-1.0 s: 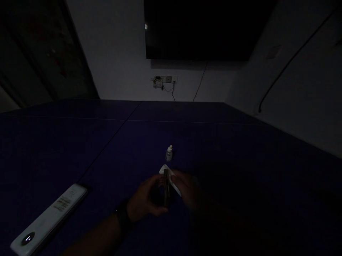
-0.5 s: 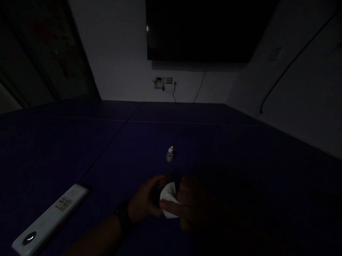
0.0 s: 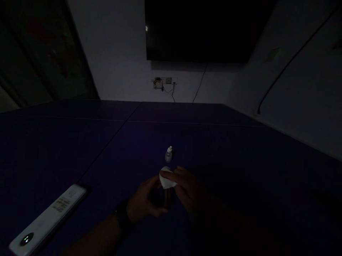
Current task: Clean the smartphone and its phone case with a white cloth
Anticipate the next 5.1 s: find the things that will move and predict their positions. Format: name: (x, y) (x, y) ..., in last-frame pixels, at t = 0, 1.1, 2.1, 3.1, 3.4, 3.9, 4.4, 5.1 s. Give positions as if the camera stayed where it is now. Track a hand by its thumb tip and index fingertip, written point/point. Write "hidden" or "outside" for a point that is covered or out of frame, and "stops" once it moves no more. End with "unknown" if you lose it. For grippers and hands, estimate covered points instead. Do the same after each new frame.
phone case with clear rim: (166, 196) (166, 192) (168, 192) (167, 199) (167, 193) (165, 200) (165, 204) (166, 205)
left hand: (170, 216)/(168, 178) (170, 217)/(168, 180) (170, 221)/(168, 181) (170, 221)/(168, 181) (169, 221)/(168, 181) (167, 207)/(163, 168) outside/(162, 172) (167, 254)/(160, 170)
right hand: (177, 186)/(159, 175) (171, 175)/(159, 172) (171, 176)/(160, 173) (177, 188)/(161, 176) (170, 177)/(159, 174) (168, 186)/(160, 172) (165, 177)/(162, 169) (168, 181)/(160, 176)

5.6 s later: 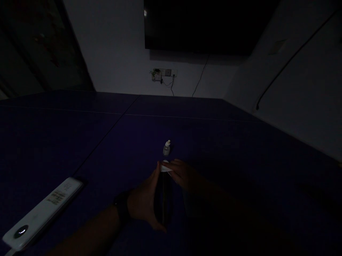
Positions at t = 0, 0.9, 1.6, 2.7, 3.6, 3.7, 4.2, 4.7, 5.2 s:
phone case with clear rim: (163, 198) (164, 202) (164, 202) (163, 202) (162, 203) (163, 201) (162, 190) (164, 189) (164, 204)
white cloth: (166, 166) (167, 174) (168, 185) (167, 181) (168, 195) (169, 183) (168, 201) (169, 209) (168, 196)
left hand: (163, 241)/(157, 164) (163, 241)/(159, 166) (161, 242)/(158, 168) (160, 244)/(160, 169) (158, 247)/(160, 169) (158, 247)/(160, 169) (158, 248)/(159, 168) (159, 249)/(161, 169) (160, 248)/(162, 169)
right hand: (169, 173)/(158, 166) (173, 181)/(160, 172) (174, 189)/(159, 183) (174, 190)/(159, 181) (172, 202)/(160, 193) (173, 195)/(161, 186) (171, 210)/(159, 201) (171, 219)/(159, 209) (173, 205)/(159, 196)

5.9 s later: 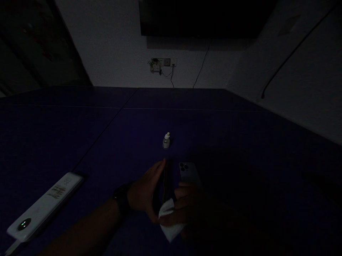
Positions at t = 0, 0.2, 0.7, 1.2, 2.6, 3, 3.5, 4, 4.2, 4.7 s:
phone case with clear rim: (164, 186) (166, 181) (165, 177) (173, 189) (172, 168) (172, 179) (170, 165) (172, 179) (172, 179) (164, 188)
white cloth: (170, 220) (169, 202) (170, 198) (189, 183) (176, 190) (180, 165) (174, 186) (180, 165) (181, 167) (179, 164)
left hand: (161, 234)/(163, 161) (160, 236)/(166, 162) (167, 223)/(167, 162) (175, 227)/(173, 168) (176, 205)/(173, 166) (176, 208)/(173, 167) (175, 201)/(172, 166) (175, 208)/(172, 167) (175, 207)/(172, 167) (160, 197)/(176, 183)
right hand: (170, 234)/(159, 219) (171, 221)/(158, 205) (162, 224)/(158, 187) (172, 217)/(179, 168) (183, 204)/(168, 190) (183, 167)/(172, 158) (182, 199)/(165, 187) (181, 165)/(173, 159) (182, 166)/(171, 160) (175, 169)/(171, 168)

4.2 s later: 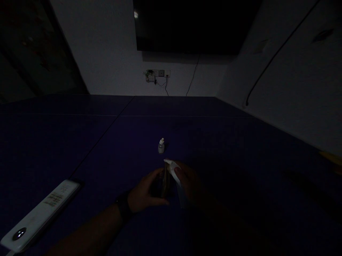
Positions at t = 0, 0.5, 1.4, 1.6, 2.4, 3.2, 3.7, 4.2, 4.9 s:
phone case with clear rim: (166, 181) (159, 189) (165, 189) (163, 190) (138, 179) stops
white cloth: (174, 169) (173, 167) (175, 170) (174, 170) (199, 154) stops
smartphone: (183, 196) (183, 196) (183, 196) (183, 196) (183, 196) (183, 196) (196, 182) (195, 181) (201, 188)
left hand: (169, 207)/(167, 170) (155, 197)/(170, 185) (159, 230)/(159, 165) (160, 228)/(159, 167) (130, 203)/(137, 157) (200, 182)/(178, 165) (191, 181)/(177, 164) (193, 184)/(180, 163) (182, 168)/(192, 167)
right hand: (175, 168)/(165, 163) (169, 172)/(165, 171) (168, 168)/(170, 175) (167, 169)/(170, 176) (201, 152)/(201, 163) (203, 155)/(199, 162) (203, 154)/(198, 161) (202, 155)/(196, 161) (202, 155)/(195, 159)

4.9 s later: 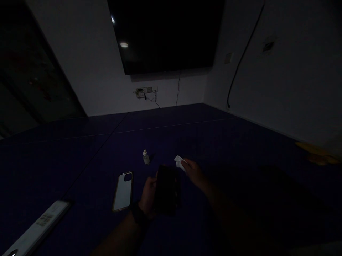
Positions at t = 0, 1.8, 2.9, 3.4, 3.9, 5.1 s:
white cloth: (180, 162) (164, 172) (164, 174) (160, 175) (162, 180) (168, 168)
left hand: (159, 175)/(172, 174) (161, 176)/(169, 180) (160, 178)/(167, 178) (160, 175)/(166, 175) unknown
right hand: (180, 161)/(177, 165) (168, 177)/(157, 175) (168, 180)/(158, 177) (167, 181)/(157, 177) (168, 183)/(160, 181) (174, 172)/(167, 168)

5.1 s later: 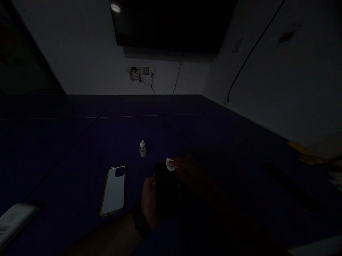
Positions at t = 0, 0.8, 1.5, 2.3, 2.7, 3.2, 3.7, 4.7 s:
white cloth: (170, 164) (170, 161) (170, 164) (174, 170) (172, 175) stops
right hand: (177, 169)/(168, 164) (167, 164)/(167, 170) (167, 168)/(168, 171) (180, 175)/(169, 169) (181, 180)/(166, 175) stops

